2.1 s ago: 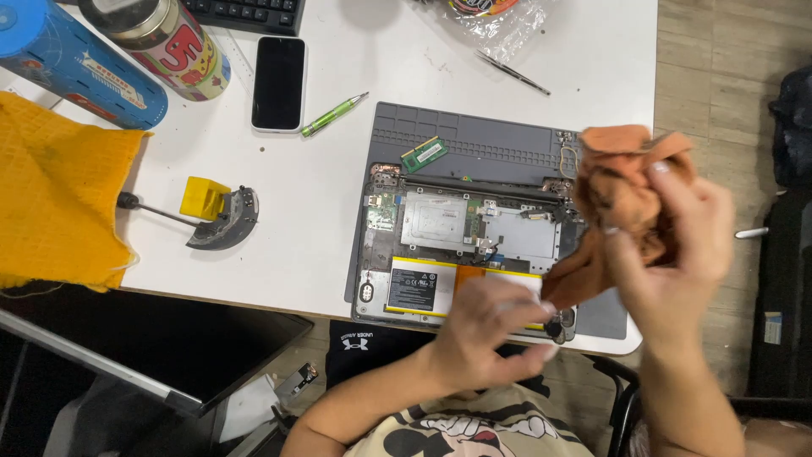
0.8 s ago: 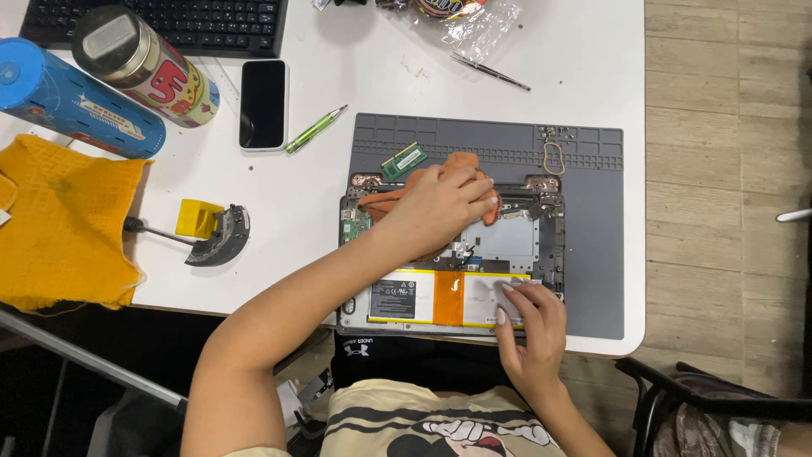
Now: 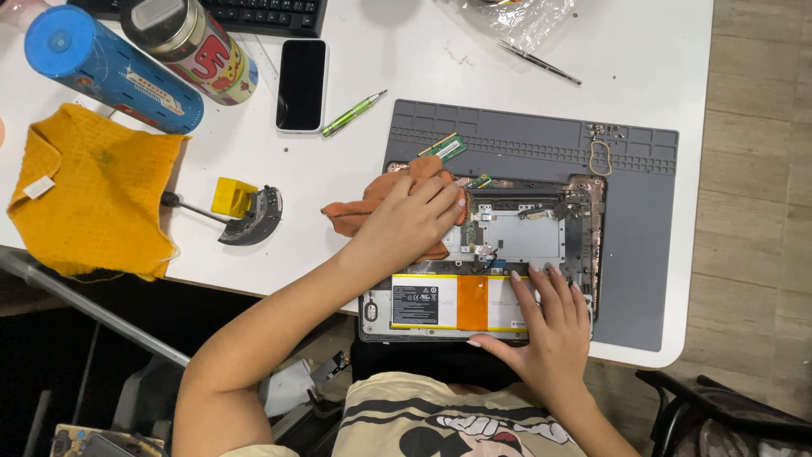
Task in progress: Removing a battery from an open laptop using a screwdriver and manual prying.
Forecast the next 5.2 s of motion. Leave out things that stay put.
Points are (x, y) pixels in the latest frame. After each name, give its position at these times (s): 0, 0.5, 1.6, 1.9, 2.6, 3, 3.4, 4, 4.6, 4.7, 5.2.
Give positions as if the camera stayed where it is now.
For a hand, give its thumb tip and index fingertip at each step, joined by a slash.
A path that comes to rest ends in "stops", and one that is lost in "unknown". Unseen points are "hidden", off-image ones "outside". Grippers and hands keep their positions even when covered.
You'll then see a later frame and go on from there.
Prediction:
orange cloth: (387, 203) (384, 222) (349, 235) (332, 293) (362, 271) (362, 275) (355, 263) (347, 232) (330, 240) (304, 246) (311, 253)
open laptop with exposed battery: (480, 258) (479, 259) (489, 257) (486, 259) (494, 257) (496, 253) (496, 256) stops
left hand: (441, 212)/(461, 196) (434, 211)/(449, 193) (347, 221)/(372, 194) (339, 240)/(347, 216) (370, 214)/(376, 186) (372, 241)/(376, 233) (390, 224)/(401, 212) (397, 191)/(412, 166) (386, 214)/(399, 194) (356, 216)/(364, 185) (360, 202)/(370, 188)
right hand: (470, 339)/(514, 277) (470, 337)/(516, 277) (476, 330)/(531, 275) (557, 307)/(596, 270) (583, 294)/(604, 263) (581, 290)/(604, 260) (580, 291)/(604, 262) stops

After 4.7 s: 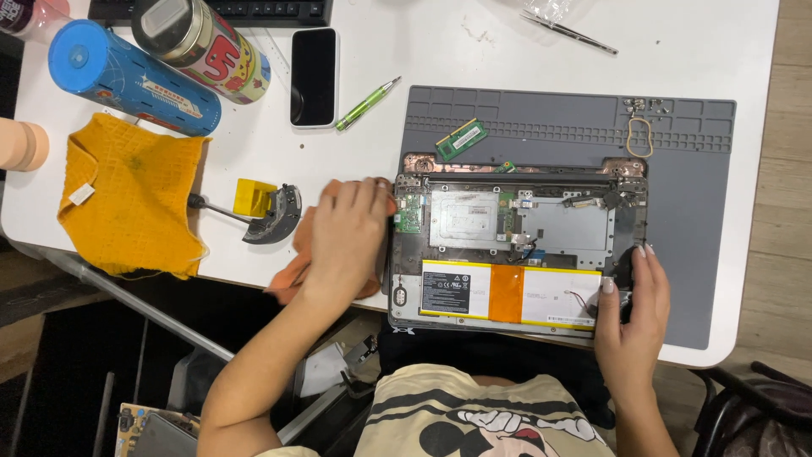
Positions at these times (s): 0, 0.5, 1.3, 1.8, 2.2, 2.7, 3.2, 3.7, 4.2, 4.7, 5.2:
orange cloth: (324, 248) (330, 254) (376, 277) (382, 273) (349, 239) (344, 246) (339, 247) (336, 238) (334, 226) (347, 227) (335, 241)
open laptop with exposed battery: (518, 253) (516, 253) (515, 252) (517, 245) (519, 232) stops
left hand: (375, 214)/(381, 181) (378, 200)/(387, 185) (389, 252)/(380, 212) (393, 231)/(395, 195) (403, 221)/(414, 213) (407, 246)/(413, 241) (402, 240)/(403, 239) (413, 233)/(405, 227) (412, 221)/(406, 215) (414, 221)/(419, 216) (393, 216)/(402, 212)
right hand: (613, 286)/(637, 251) (612, 288)/(637, 253) (608, 286)/(656, 248) (625, 272)/(651, 237) (628, 263)/(656, 227) (628, 263)/(648, 229) stops

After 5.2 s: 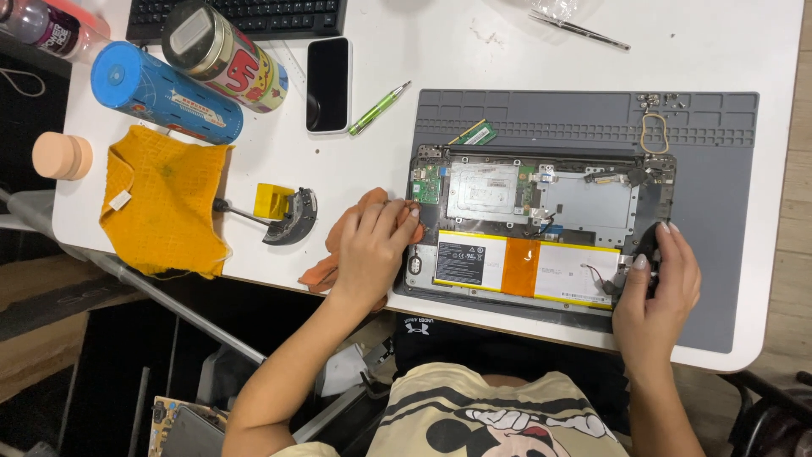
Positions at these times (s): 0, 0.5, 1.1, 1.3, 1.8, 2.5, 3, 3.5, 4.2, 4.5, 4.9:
orange cloth: (349, 241) (343, 242) (363, 267) (366, 268) (348, 257) (346, 249) (377, 285) (369, 282) (364, 288) (372, 293) (376, 293)
left hand: (404, 217)/(414, 213) (392, 215)/(406, 218) (396, 242)/(411, 231) (400, 246)/(413, 233) (396, 235)/(411, 226) (396, 231)/(408, 230) (413, 269)/(429, 261) (413, 278)/(432, 258) (404, 282)/(425, 263) (391, 300)/(414, 256) (396, 306)/(412, 253)

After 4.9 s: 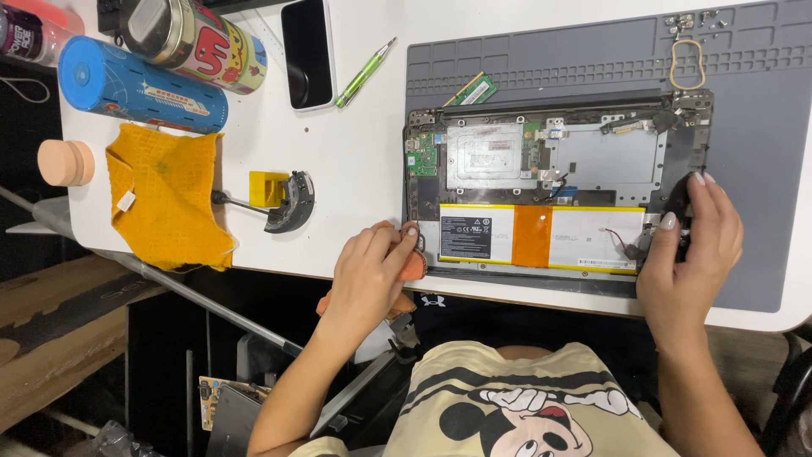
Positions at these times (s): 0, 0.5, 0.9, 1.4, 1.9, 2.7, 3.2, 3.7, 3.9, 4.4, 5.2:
orange cloth: (378, 273) (390, 277) (378, 282) (383, 285) (384, 292) (407, 287) (398, 290) (377, 293) (366, 282) (426, 220) (433, 200)
left hand: (402, 283)/(411, 228) (412, 267)/(424, 227) (412, 280)/(430, 261) (412, 304)/(414, 255) (404, 290)/(417, 269) (451, 284)/(464, 271) (420, 285)/(436, 270) (399, 299)/(397, 261) (366, 273)/(380, 249) (497, 218)/(511, 213) (487, 213)/(515, 196)

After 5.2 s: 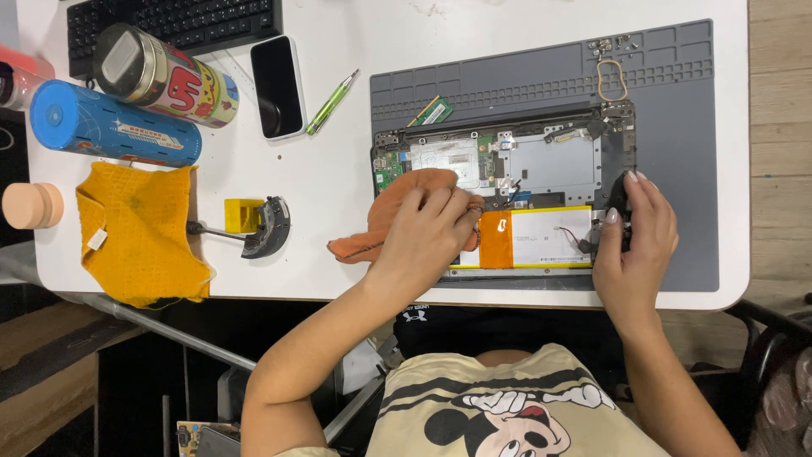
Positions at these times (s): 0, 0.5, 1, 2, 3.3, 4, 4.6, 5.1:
orange cloth: (400, 216) (376, 234) (378, 225) (382, 231) (383, 259) (382, 257) (390, 255) (394, 254)
left hand: (451, 224)/(474, 206) (410, 226)/(429, 211) (430, 228)/(447, 205) (437, 225)/(456, 204) (374, 242)/(400, 212) (380, 241)/(402, 209) (404, 234)/(419, 214) (400, 234)/(416, 209)

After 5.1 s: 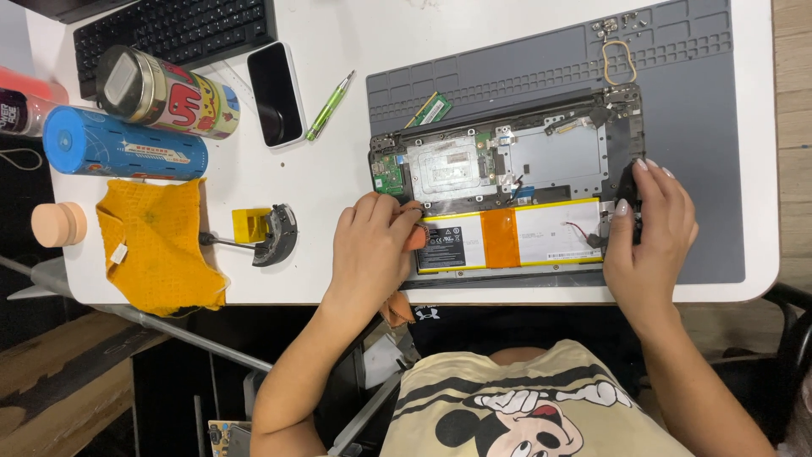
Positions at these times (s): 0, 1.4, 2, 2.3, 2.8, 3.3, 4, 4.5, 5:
orange cloth: (396, 256) (378, 266) (381, 259) (388, 258) (384, 254) (377, 276) (378, 281) (472, 334) (670, 342)
left hand: (401, 236)/(416, 210) (373, 243)/(381, 206) (379, 235)/(394, 198) (385, 225)/(403, 190) (384, 224)/(403, 193) (364, 244)/(382, 210) (363, 258)/(366, 212) (481, 321)/(490, 296) (631, 316)/(643, 290)
right hand: (628, 208)/(637, 169) (628, 210)/(637, 169) (626, 210)/(637, 171) (626, 211)/(637, 170) (626, 211)/(637, 170) (628, 209)/(636, 170) (628, 212)/(639, 171) (620, 282)/(638, 221) (718, 314)/(723, 310)

